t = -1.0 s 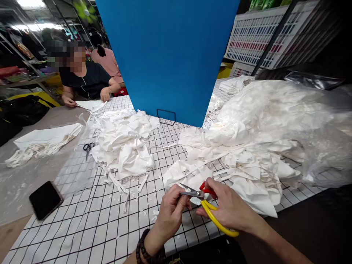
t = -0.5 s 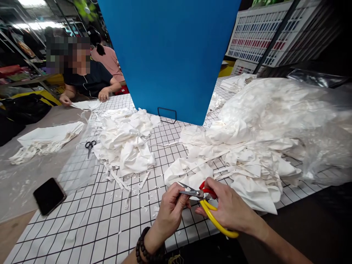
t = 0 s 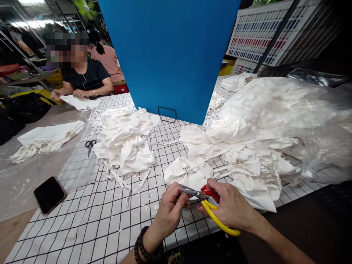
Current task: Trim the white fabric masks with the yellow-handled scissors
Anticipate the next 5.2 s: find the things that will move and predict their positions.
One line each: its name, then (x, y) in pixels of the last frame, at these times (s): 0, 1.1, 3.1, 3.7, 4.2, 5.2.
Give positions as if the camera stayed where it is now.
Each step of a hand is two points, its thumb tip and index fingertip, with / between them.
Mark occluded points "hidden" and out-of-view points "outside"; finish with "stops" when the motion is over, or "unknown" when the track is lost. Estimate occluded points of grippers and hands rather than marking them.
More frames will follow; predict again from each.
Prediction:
yellow and red handled scissors: (208, 200) (196, 163) (187, 178) (202, 188) (200, 192) hidden
white fabric mask: (188, 174) (168, 183) (160, 172) (162, 175) (162, 176) (164, 171)
left hand: (186, 193)/(191, 201) (140, 189)/(140, 199) unknown
right hand: (199, 206)/(212, 197) (189, 164)/(192, 161) (176, 182)/(185, 172) (199, 195)/(205, 184) (194, 203)/(202, 189) unknown

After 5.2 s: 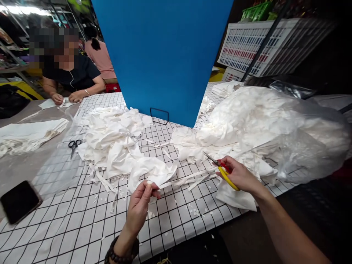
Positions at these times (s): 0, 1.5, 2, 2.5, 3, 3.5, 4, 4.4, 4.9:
yellow and red handled scissors: hidden (183, 189) (183, 182) (180, 178) (179, 180) (180, 181) (178, 181) (179, 181) (179, 185)
white fabric mask: (152, 173) (119, 181) stops
left hand: (151, 186)/(156, 188) (164, 182)/(168, 185) (168, 185)/(169, 187) (168, 188)/(168, 190) (167, 186)/(171, 189) (168, 189)/(171, 194) (169, 189)/(170, 194) (167, 188)/(169, 195) (167, 188)/(170, 192)

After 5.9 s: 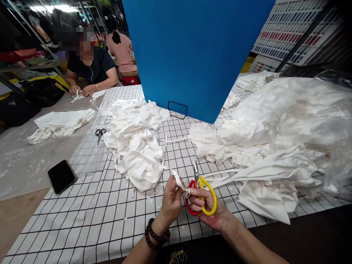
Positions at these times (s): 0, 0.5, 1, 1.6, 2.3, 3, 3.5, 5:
yellow and red handled scissors: (199, 187) (201, 187) (201, 192) (204, 185) (200, 196) (190, 218) (200, 203) (195, 191)
left hand: (184, 186)/(185, 189) (183, 185)/(185, 188) (186, 188)/(186, 185) (187, 188)/(185, 183) (184, 184)/(180, 181) (183, 190)/(180, 183) (183, 185)/(177, 181) (167, 171)/(161, 166)
right hand: (190, 191)/(194, 192) (187, 194)/(196, 186) (191, 193)/(200, 186) (191, 189)/(197, 184) (190, 195)/(197, 188) (192, 210)/(187, 214) (191, 201)/(196, 190) (188, 194)/(195, 187)

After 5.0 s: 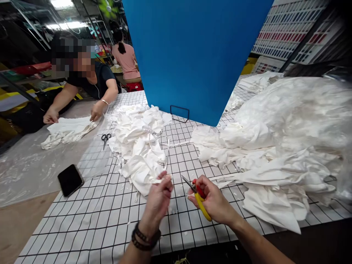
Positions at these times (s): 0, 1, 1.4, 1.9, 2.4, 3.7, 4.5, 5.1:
yellow and red handled scissors: (197, 196) (215, 200) (232, 180) (214, 173) (210, 172) (221, 197) (215, 207) (214, 210)
white fabric mask: (271, 173) (281, 190) (271, 182) (256, 184) (229, 188) (189, 182) (193, 182) (193, 183)
left hand: (169, 175)/(163, 170) (214, 199)/(209, 201) (218, 201)/(214, 204) (227, 210)/(217, 206) (210, 207)/(209, 216) (189, 191)/(196, 195) (193, 199)/(199, 205) (193, 200)/(199, 209)
right hand: (190, 199)/(197, 191) (213, 201)/(212, 195) (233, 184)/(236, 181) (214, 177)/(218, 172) (212, 177)/(216, 173) (212, 205)/(221, 192) (207, 218)/(215, 201) (207, 216)/(218, 206)

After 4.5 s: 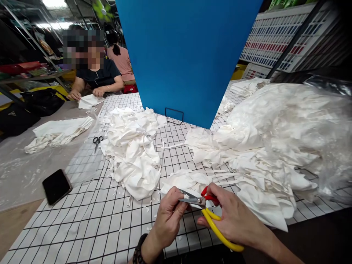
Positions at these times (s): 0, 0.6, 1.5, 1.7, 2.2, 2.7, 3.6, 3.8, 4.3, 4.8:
yellow and red handled scissors: (208, 209) (207, 212) (187, 174) (178, 171) (207, 178) (198, 211) (192, 189) (190, 192) (187, 194) (188, 195)
white fabric mask: (186, 184) (186, 185) (180, 204) (172, 198) (157, 160) (158, 167) (152, 171) stops
left hand: (186, 202)/(192, 207) (186, 203)/(192, 212) (163, 216)/(165, 228) (143, 205)/(144, 216) (169, 132)/(166, 139) (182, 187)/(186, 189) (170, 187)/(173, 192) (171, 187)/(173, 192) stops
right hand: (200, 221)/(208, 202) (200, 218)/(211, 208) (188, 176)/(190, 173) (179, 174)/(181, 170) (195, 183)/(201, 179) (188, 212)/(197, 207) (184, 193)/(190, 184) (185, 200)/(191, 188) (181, 201)/(187, 190) (181, 198)/(190, 193)

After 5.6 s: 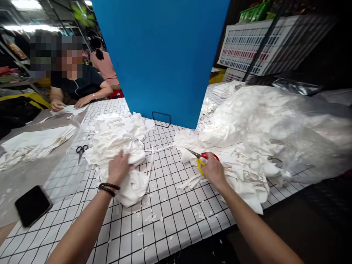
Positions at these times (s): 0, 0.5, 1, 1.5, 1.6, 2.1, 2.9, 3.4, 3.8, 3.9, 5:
yellow and red handled scissors: (202, 159) (166, 186) (189, 176) (194, 196) (192, 203) (195, 187) (198, 192) (195, 195) (195, 197) (195, 197) (206, 175)
white fabric mask: (220, 163) (192, 172) (167, 175) (172, 177) (173, 177) (170, 177) (169, 176) (169, 176) (169, 175) (169, 176) (174, 177)
right hand: (203, 163)/(204, 159) (169, 189)/(171, 183) (189, 180)/(195, 176) (198, 192)/(195, 189) (197, 199)/(191, 198) (189, 189)/(196, 183) (193, 198)/(199, 188) (191, 200)/(196, 191) (192, 200)/(199, 194) (192, 200)/(199, 194) (199, 180)/(206, 176)

